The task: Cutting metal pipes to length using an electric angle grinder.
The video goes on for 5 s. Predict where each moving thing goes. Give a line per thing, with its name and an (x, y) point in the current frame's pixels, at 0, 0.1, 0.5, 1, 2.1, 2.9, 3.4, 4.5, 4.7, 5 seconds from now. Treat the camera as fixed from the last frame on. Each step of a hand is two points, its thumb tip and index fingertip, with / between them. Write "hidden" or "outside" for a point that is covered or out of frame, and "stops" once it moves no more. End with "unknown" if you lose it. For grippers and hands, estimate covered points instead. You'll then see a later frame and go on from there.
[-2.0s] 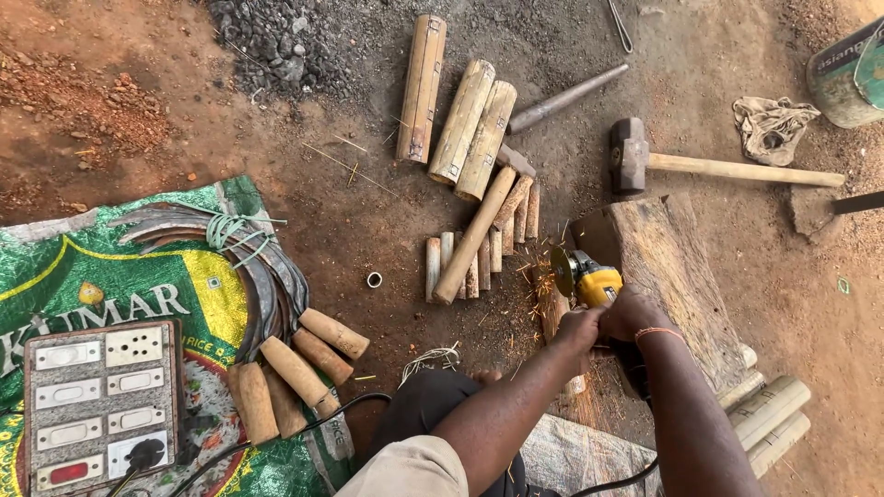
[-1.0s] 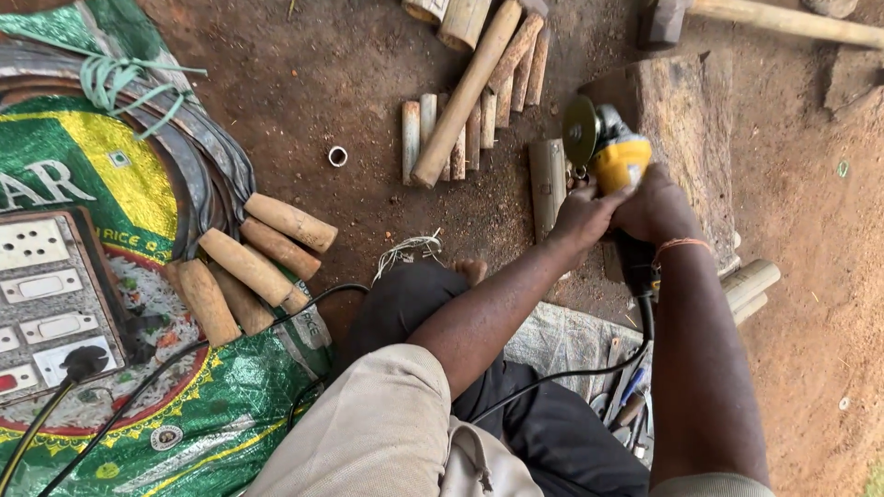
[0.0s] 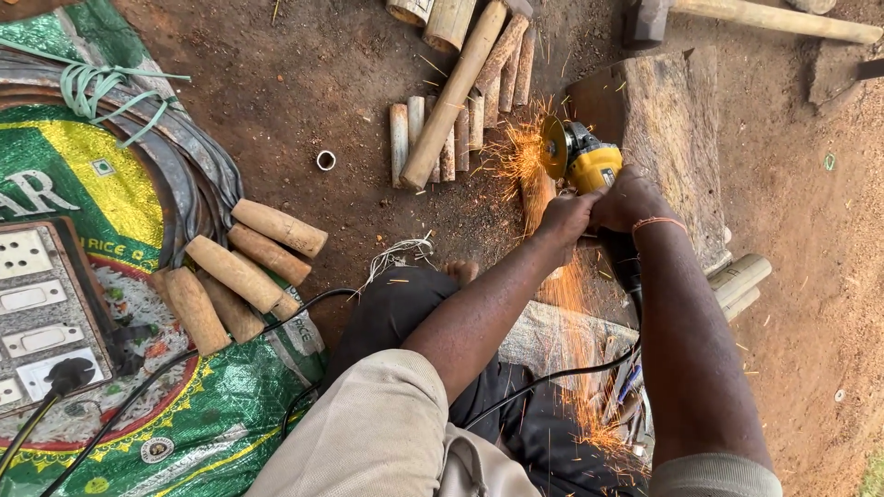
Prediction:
yellow and black angle grinder: (601, 179) (599, 180) (598, 183) (612, 182) (595, 185) (594, 183) (587, 183) (699, 423) (745, 434) (748, 457)
left hand: (604, 189)/(599, 207) (602, 190)/(600, 207) (599, 194)/(596, 212) (610, 201)/(599, 206) (593, 199)/(592, 210) (589, 196)/(596, 212) (583, 196)/(592, 213) (643, 468)/(651, 408) outside outside
right hand: (588, 223)/(628, 188) (589, 213)/(626, 185) (583, 222)/(625, 191) (592, 219)/(627, 188) (583, 226)/(617, 195) (581, 226)/(613, 186) (581, 223)/(610, 183) (686, 434)/(693, 406) (734, 444)/(722, 418) (745, 470)/(731, 436)

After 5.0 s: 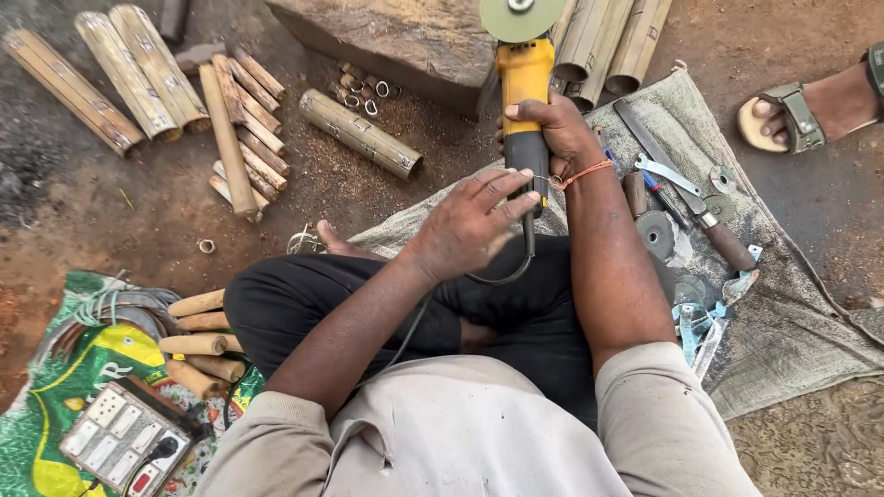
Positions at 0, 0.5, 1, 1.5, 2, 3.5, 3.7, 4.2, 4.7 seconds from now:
yellow and black angle grinder: (525, 94) (530, 111) (536, 112) (542, 110) (538, 103) (531, 104) (548, 101) (548, 99) (541, 90)
left hand: (513, 239)/(535, 197) (519, 227)/(541, 194) (526, 231)/(544, 196) (555, 268)/(557, 252) (442, 258)/(422, 258) (526, 255)/(523, 246) (477, 259)/(470, 254) (517, 236)/(514, 231) (526, 233)/(517, 230)
right hand: (511, 108)/(509, 97) (518, 121)/(513, 112) (524, 120)/(514, 106) (534, 125)/(514, 107) (531, 120)/(518, 94) (523, 121)/(499, 100) (543, 119)/(516, 96) (544, 114)/(517, 87) (539, 103)/(512, 85)

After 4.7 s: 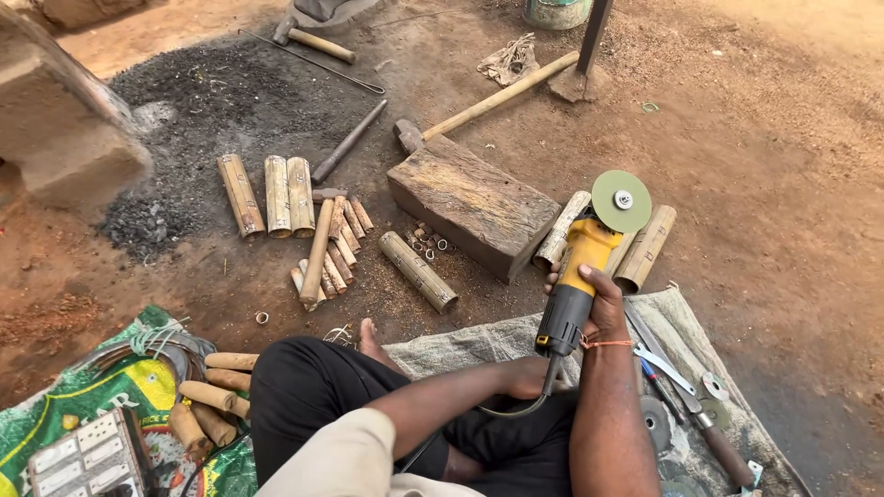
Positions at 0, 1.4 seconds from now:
left hand: (568, 388)/(560, 387) (550, 405)/(542, 394)

